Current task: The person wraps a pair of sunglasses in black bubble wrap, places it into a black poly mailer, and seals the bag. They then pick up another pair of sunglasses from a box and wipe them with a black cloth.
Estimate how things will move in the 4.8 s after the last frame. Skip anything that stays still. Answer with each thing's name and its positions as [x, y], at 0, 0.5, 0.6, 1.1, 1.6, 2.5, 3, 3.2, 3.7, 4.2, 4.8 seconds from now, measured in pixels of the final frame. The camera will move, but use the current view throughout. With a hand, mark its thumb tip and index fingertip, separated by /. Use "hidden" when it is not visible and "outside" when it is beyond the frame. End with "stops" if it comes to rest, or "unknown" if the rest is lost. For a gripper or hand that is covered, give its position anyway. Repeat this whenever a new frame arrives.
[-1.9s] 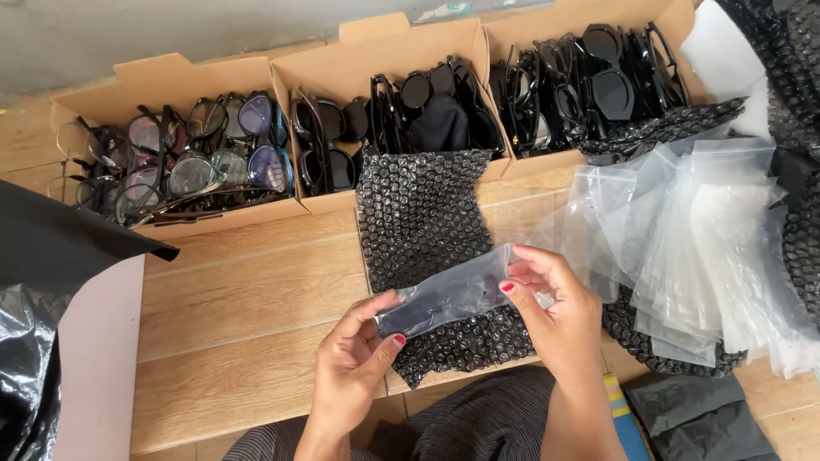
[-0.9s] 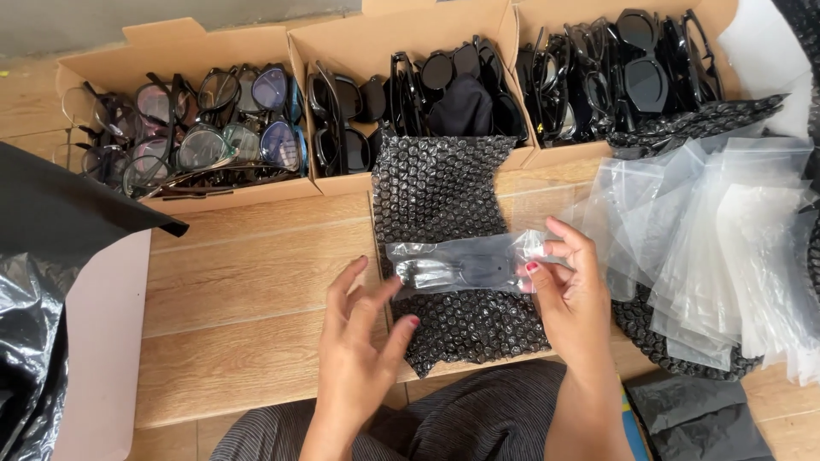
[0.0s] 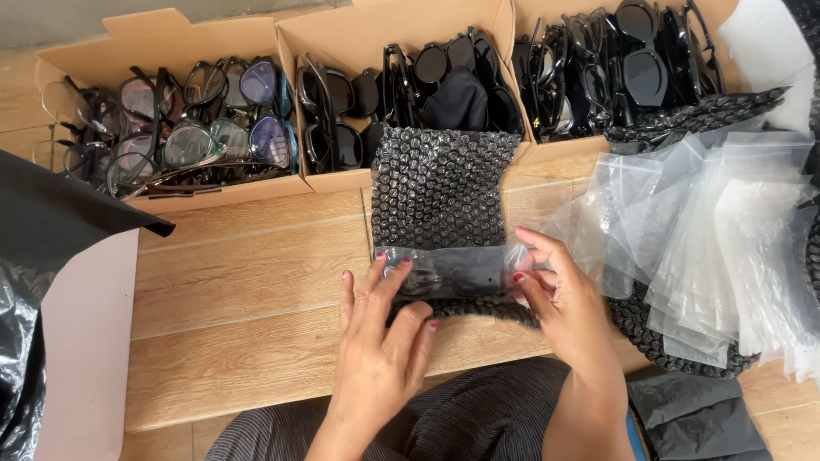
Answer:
black bubble wrap sheet: [443, 228] [452, 221] [448, 218] [443, 218] [445, 220] [455, 247] [454, 246] [456, 247] [458, 247] [459, 251] [456, 273]
left hand: [430, 320]/[426, 312] [429, 252]/[427, 242] [425, 241]/[424, 232] [380, 224]/[381, 219] [380, 286]/[392, 250] [367, 206]/[368, 211] [400, 215]/[388, 203] [404, 210]/[387, 192] [404, 219]/[406, 215] [426, 241]/[418, 179] [426, 335]/[439, 295]
right hand: [520, 283]/[518, 232] [548, 266]/[558, 219] [535, 279]/[535, 242] [512, 282]/[494, 247] [511, 271]/[500, 247] [529, 262]/[560, 208] [525, 264]/[546, 206] [521, 266]/[538, 208] [521, 265]/[540, 207] [519, 274]/[537, 213] [525, 327]/[502, 283]

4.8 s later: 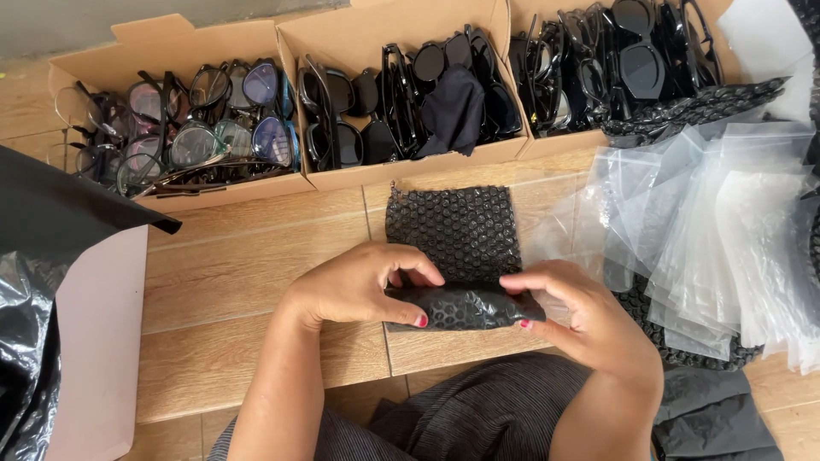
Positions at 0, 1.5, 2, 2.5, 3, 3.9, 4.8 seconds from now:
black bubble wrap sheet: [455, 266] [452, 237] [456, 258] [462, 259] [456, 254] [436, 276] [340, 428]
left hand: [426, 328]/[439, 289] [400, 207]/[399, 201] [426, 256]/[431, 228] [418, 266]/[431, 251] [425, 269]/[427, 231] [446, 287]/[425, 252] outside
right hand: [525, 321]/[501, 277] [474, 283]/[461, 260] [484, 283]/[468, 264] [527, 249]/[509, 245] [498, 274]/[499, 244] [484, 302]/[478, 245] [277, 401]/[258, 361]

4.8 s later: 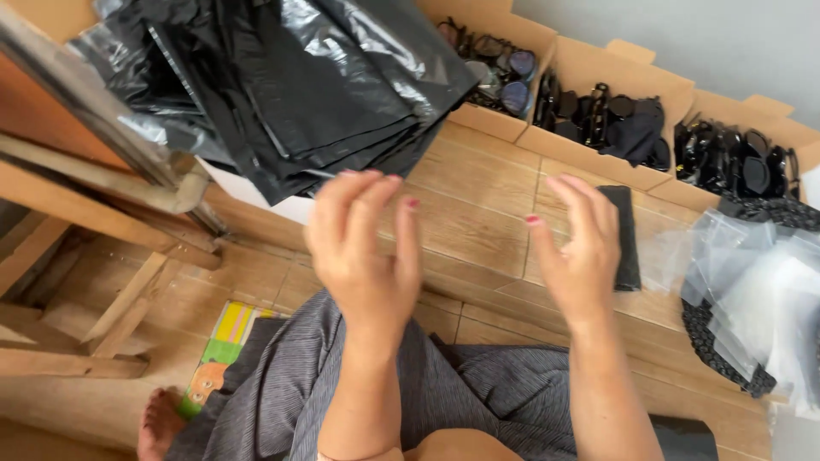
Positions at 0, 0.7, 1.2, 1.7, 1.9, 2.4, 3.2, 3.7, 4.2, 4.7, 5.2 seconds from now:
small black poly mailer: hidden hidden hidden hidden hidden hidden [524, 153] [510, 134] [502, 122] [541, 216] [517, 212]
large black poly mailer: hidden hidden [554, 99] [504, 128] [460, 153] [451, 188] [419, 222] [371, 157] [318, 85] stops
left hand: [410, 196]/[403, 182] [294, 168]/[286, 165] [426, 134]/[428, 111] [439, 105]/[375, 98] [490, 219]/[472, 241] [460, 222]/[454, 207] [478, 264]/[476, 205] [230, 89]/[203, 2] [473, 283]/[449, 300] [498, 236]/[464, 187] [488, 243]/[495, 213]
right hand: [535, 214]/[547, 182] [312, 119]/[313, 127] [597, 66]/[580, 66] [553, 126]/[573, 83] [552, 148]/[548, 133] [572, 252]/[600, 211] [651, 102]/[676, 79] unknown

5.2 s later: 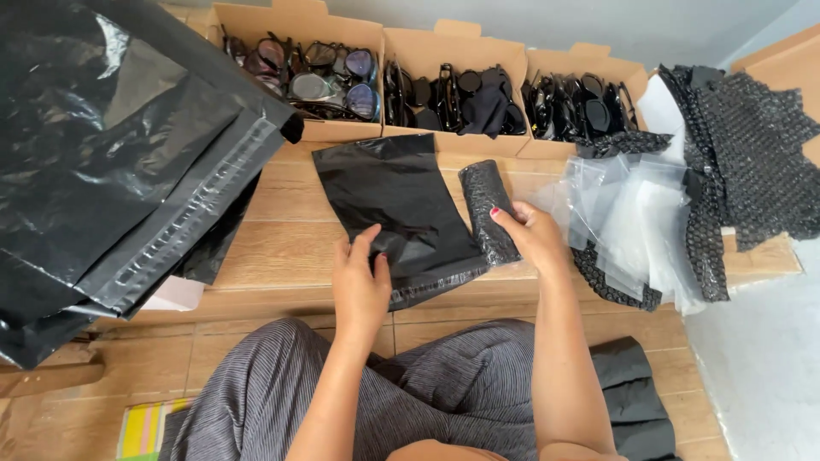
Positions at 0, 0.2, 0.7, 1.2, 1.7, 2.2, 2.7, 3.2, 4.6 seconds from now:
black bubble wrap sheet: [488, 211] [484, 210] [422, 257] [420, 294] [459, 290] [470, 324] [442, 334] [440, 311] [394, 287]
small black poly mailer: [397, 218] [388, 216] [388, 216] [388, 216] [395, 215] [391, 216] [391, 209] [390, 205] [388, 196]
left hand: [379, 257]/[376, 226] [401, 253]/[395, 226] [455, 274]/[445, 256] [451, 300]/[435, 263] [388, 286]/[391, 266] [386, 275]/[383, 272] [393, 256]/[390, 254] [388, 251]/[388, 250] [405, 254]/[408, 250]
right hand: [488, 212]/[497, 209] [490, 212]/[492, 205] [459, 275]/[459, 247] [461, 304]/[471, 253] [518, 269]/[513, 237] [511, 320]/[495, 276] [484, 326]/[461, 285] [481, 300]/[452, 267] [461, 264]/[456, 229]

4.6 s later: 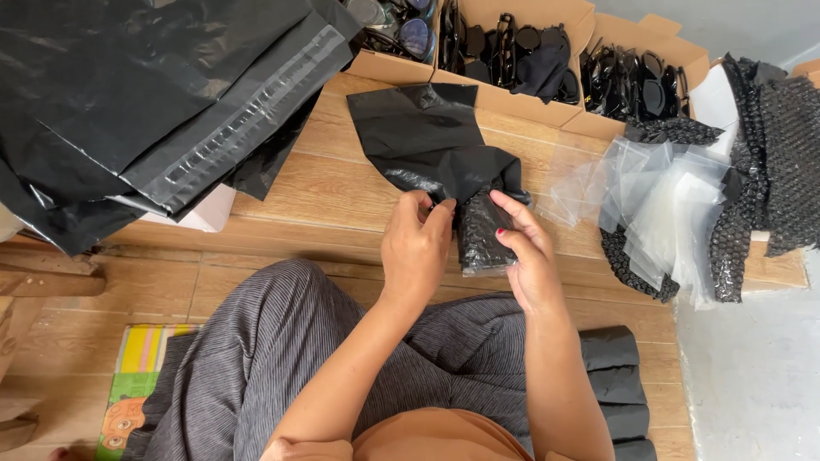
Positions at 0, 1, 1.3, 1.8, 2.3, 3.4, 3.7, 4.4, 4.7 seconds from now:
black bubble wrap sheet: [484, 230] [505, 224] [501, 221] [519, 143] [507, 163] [524, 234] [519, 234] hidden hidden
small black poly mailer: [433, 147] [446, 151] [446, 152] [462, 113] [459, 112] [478, 142] [495, 155] [544, 157] [517, 180]
left hand: [443, 210]/[447, 207] [487, 233]/[507, 215] [480, 227]/[499, 206] [453, 166]/[406, 130] [477, 169]/[409, 117] [466, 194]/[475, 193] [522, 204]/[529, 203] [586, 267]/[588, 264] [601, 278]/[601, 280]
right hand: [498, 230]/[496, 193] [510, 224]/[517, 190] [509, 221]/[515, 186] [548, 168]/[544, 134] [529, 188]/[522, 155] [536, 220]/[503, 211] [525, 208]/[508, 205] [527, 209]/[525, 198] [500, 239]/[505, 226]

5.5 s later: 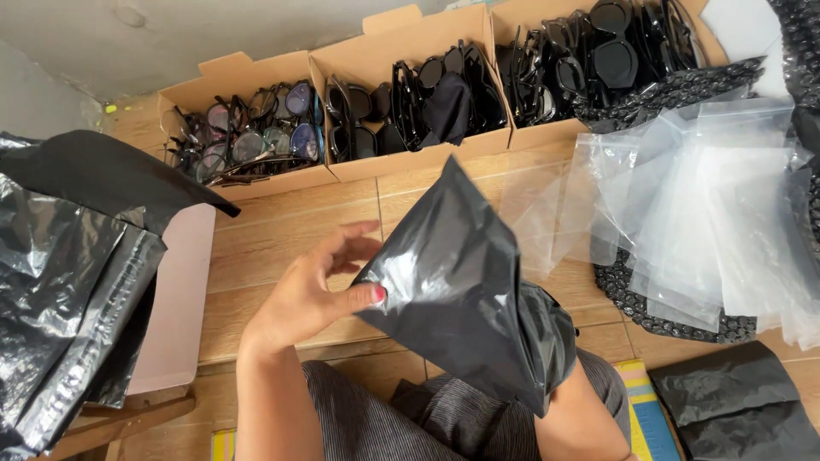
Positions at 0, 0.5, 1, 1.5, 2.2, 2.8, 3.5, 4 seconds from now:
small black poly mailer: [461, 288] [430, 318] [334, 180] [428, 198] [431, 260] [451, 289] [410, 233] [416, 224]
left hand: [383, 304]/[376, 225] [368, 331]/[370, 271] [305, 282]/[314, 249] [309, 303]/[361, 258] [402, 338]/[395, 291] [391, 376]/[398, 333] [365, 310]/[374, 267] [351, 276]/[327, 252]
right hand: [523, 271]/[542, 244] [548, 265]/[608, 209] [496, 290]/[533, 203] [483, 268]/[495, 208] [507, 254]/[511, 270] [554, 230]/[550, 209] [473, 267]/[473, 229] [486, 252]/[517, 191]

